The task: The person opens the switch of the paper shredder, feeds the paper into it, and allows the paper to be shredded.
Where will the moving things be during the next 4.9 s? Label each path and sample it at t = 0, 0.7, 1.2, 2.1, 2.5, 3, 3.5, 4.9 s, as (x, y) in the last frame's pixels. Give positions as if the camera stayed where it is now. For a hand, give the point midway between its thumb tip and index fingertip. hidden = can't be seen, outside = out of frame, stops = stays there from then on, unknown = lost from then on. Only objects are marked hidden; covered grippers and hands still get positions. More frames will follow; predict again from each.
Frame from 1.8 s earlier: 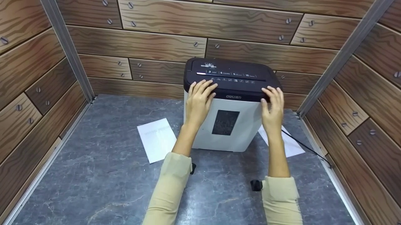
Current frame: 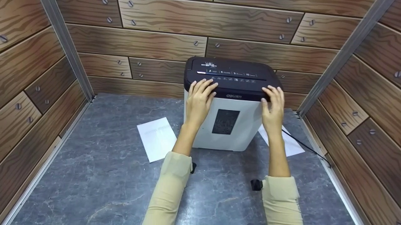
white sheet of paper: (157, 139) (157, 139) (157, 139) (177, 163) (188, 170) (192, 170) (193, 170) (207, 155)
right hand: (267, 97) (264, 102) (221, 137) (207, 165) (215, 167) (216, 169) (217, 164) (237, 157)

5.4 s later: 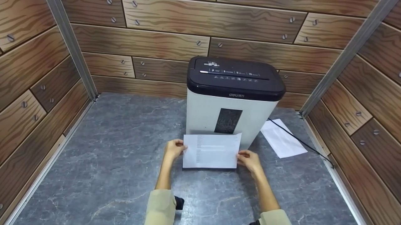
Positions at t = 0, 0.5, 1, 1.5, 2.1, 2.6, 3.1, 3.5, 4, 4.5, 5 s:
white sheet of paper: (211, 151) (214, 147) (221, 138) (231, 126) (248, 102) (257, 79) (253, 71) (250, 70) (247, 70) (245, 74) (249, 75)
left hand: (193, 147) (194, 145) (199, 136) (204, 126) (212, 103) (218, 79) (218, 74) (214, 72) (211, 76) (212, 77) (216, 78)
right hand: (242, 156) (246, 153) (257, 142) (270, 130) (295, 105) (310, 85) (302, 78) (294, 75) (284, 78) (285, 79) (290, 79)

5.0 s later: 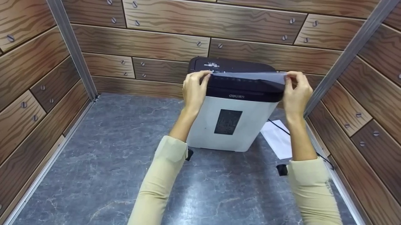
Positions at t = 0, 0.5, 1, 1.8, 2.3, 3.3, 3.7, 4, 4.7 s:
left hand: (216, 78) (219, 80) (218, 82) (227, 93) stops
right hand: (290, 80) (292, 79) (287, 82) (262, 97) stops

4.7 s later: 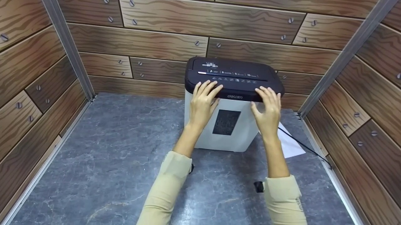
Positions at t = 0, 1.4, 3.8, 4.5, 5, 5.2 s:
white sheet of paper: (288, 142) (288, 142) (260, 186) (219, 178) stops
left hand: (226, 96) (226, 96) (227, 168) (212, 169) stops
right hand: (259, 100) (259, 100) (266, 182) (225, 172) (241, 165) (240, 165)

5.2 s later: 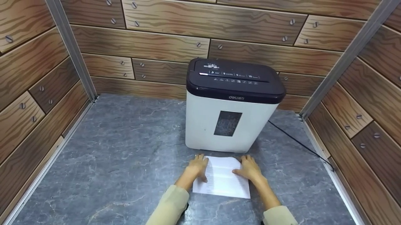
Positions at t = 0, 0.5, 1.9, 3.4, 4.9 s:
white sheet of paper: (222, 177) (223, 175) (227, 145) (235, 131) (261, 71)
left hand: (212, 171) (213, 171) (211, 141) (213, 131) (226, 71)
right hand: (241, 167) (247, 161) (262, 150) (274, 136) (316, 79)

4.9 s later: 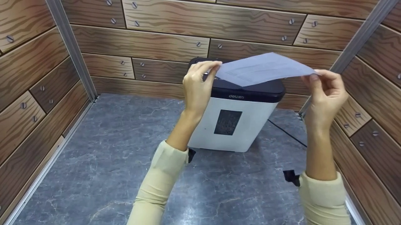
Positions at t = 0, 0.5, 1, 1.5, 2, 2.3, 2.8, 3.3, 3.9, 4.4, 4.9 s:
white sheet of paper: (261, 69) (255, 70) (253, 74) (249, 79) (247, 85) (244, 70) (244, 70) (244, 70) (244, 70) (244, 70) hidden
left hand: (226, 69) (222, 73) (223, 77) (224, 80) (224, 82) (225, 90) (224, 94) stops
right hand: (315, 77) (301, 77) (295, 80) (289, 85) (287, 87) (287, 92) (270, 100) stops

